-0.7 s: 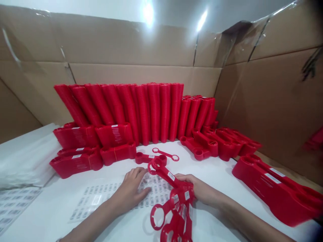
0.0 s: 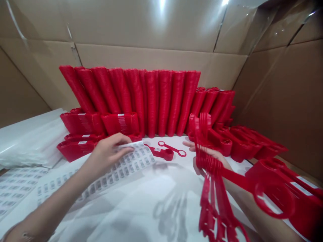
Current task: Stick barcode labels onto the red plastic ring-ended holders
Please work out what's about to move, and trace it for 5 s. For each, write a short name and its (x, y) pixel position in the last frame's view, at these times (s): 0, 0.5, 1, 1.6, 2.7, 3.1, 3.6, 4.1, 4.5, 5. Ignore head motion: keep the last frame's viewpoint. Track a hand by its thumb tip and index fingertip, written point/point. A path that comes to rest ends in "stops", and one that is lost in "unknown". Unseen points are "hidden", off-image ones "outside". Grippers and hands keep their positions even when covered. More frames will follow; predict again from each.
bunch of red ring-ended holders: (215, 178) (173, 201) (179, 192) (176, 195) (180, 195) (183, 194) (187, 189) (199, 179) (201, 172) (203, 169)
barcode label sheet: (103, 176) (108, 207) (120, 204) (99, 205) (114, 197) (116, 197) (126, 189) (137, 175) (144, 169) (147, 168)
left hand: (136, 150)/(133, 148) (153, 184)/(155, 178) (148, 179)/(147, 159) (156, 176)/(157, 161) (151, 179)/(155, 173) (148, 176)/(149, 176) (141, 174)/(135, 173) (133, 172)/(124, 170) (127, 171)/(118, 168) (123, 169)/(115, 168)
right hand: (195, 158)/(184, 149) (170, 202)/(157, 192) (174, 177)/(165, 167) (168, 189)/(159, 179) (174, 190)/(162, 178) (175, 182)/(164, 173) (182, 176)/(172, 166) (189, 165)/(180, 157) (193, 161)/(186, 153) (198, 158)/(191, 149)

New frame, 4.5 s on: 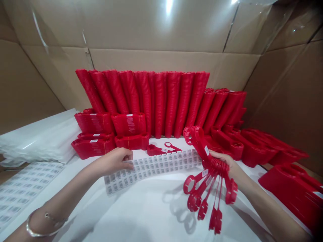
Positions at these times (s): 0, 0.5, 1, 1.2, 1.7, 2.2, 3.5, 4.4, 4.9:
bunch of red ring-ended holders: (211, 175) (213, 171) (215, 166) (212, 171) (173, 204) (187, 195) (185, 181) (184, 184) (185, 189)
barcode label sheet: (154, 168) (157, 167) (163, 159) (157, 167) (112, 192) (108, 183) stops
small white barcode label: hidden hidden hidden hidden hidden hidden (165, 128) (186, 164) (188, 166)
left hand: (136, 170)/(127, 166) (132, 168)/(124, 166) (131, 158)/(127, 159) (123, 165)/(125, 160) (158, 189)/(164, 174) (150, 179)/(156, 179) (168, 148)/(162, 131) (185, 163)/(182, 167) (186, 164)/(184, 168)
right hand: (203, 163)/(195, 154) (207, 160)/(200, 151) (212, 156)/(205, 147) (206, 160)/(199, 152) (169, 199)/(159, 191) (189, 180)/(177, 175) (195, 178)/(185, 155) (197, 180)/(182, 161) (199, 186)/(181, 165)

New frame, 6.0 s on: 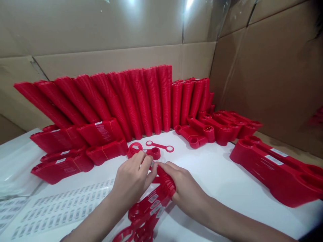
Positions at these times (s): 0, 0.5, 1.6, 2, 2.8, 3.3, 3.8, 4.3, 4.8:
bunch of red ring-ended holders: (154, 196) (154, 185) (158, 169) (157, 169) (161, 162) (165, 156) (170, 172) (163, 187) (161, 189)
small white barcode label: (152, 163) (155, 161) (162, 154) (161, 155) (163, 154) hidden hidden hidden hidden
left hand: (154, 164)/(151, 164) (138, 155)/(135, 154) (136, 149)/(138, 154) (134, 149)/(136, 154) (135, 151)/(134, 149) (142, 162)/(137, 137) (152, 204)/(161, 175) (174, 227)/(179, 220) (178, 237)/(182, 207)
right hand: (171, 185)/(152, 168) (169, 174)/(154, 156) (173, 163)/(161, 147) (173, 163)/(162, 147) (178, 160)/(167, 143) (177, 158)/(170, 142) (172, 166)/(165, 149) (167, 173)/(158, 160) (167, 175)/(156, 164)

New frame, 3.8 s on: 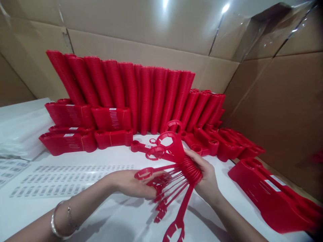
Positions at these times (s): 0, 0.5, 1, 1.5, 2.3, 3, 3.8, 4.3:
bunch of red ring-ended holders: (177, 171) (171, 183) (167, 185) (160, 178) (157, 184) (153, 196) (153, 191) (154, 193)
left hand: (155, 196)/(164, 173) (181, 220)/(181, 216) (181, 230)/(183, 206) (172, 192)/(165, 199) (141, 144)/(143, 142) (133, 143)/(136, 145) (156, 161)/(152, 167) (159, 162)/(157, 166)
right hand: (180, 166)/(179, 149) (175, 172)/(169, 157) (173, 173)/(165, 161) (174, 171)/(165, 159) (167, 175)/(157, 163) (166, 183)/(152, 168) (174, 183)/(156, 170) (175, 186)/(158, 177)

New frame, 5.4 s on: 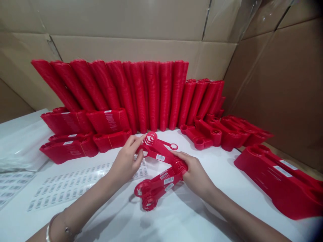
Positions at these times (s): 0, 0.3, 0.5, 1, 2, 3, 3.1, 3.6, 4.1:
bunch of red ring-ended holders: (161, 173) (162, 171) (160, 176) (159, 180) (155, 189) (163, 170) (163, 170) (161, 173) (161, 173)
barcode label sheet: (87, 184) (87, 184) (87, 184) (87, 184) (87, 184) (87, 184) (87, 184) (87, 184) (95, 179)
small white barcode label: (160, 158) (161, 162) (158, 167) (156, 171) (151, 180) hidden hidden hidden hidden
left hand: (144, 150)/(148, 135) (141, 157)/(147, 139) (135, 154)/(137, 151) (152, 156)/(150, 160) (148, 148)/(145, 145) (143, 152)/(145, 154) (143, 154)/(145, 154) (135, 156)/(137, 158) (136, 157)/(136, 160)
right hand: (178, 167)/(165, 151) (180, 166)/(166, 149) (178, 169)/(163, 152) (178, 176)/(160, 159) (173, 180)/(155, 163) (180, 166)/(167, 148) (180, 165)/(167, 148) (179, 168)/(165, 149) (178, 168)/(165, 149)

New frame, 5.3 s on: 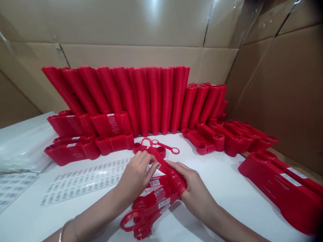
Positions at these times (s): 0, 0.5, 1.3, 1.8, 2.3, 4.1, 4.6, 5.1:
small white barcode label: (158, 165) (160, 165) (158, 161) (160, 165) (160, 164) (156, 176) stops
left hand: (157, 163)/(155, 165) (157, 162)/(156, 168) (157, 163)/(153, 169) (157, 162)/(155, 169) (158, 162)/(157, 167) (151, 180)/(150, 186) (132, 161)/(132, 161) (160, 163)/(159, 167)

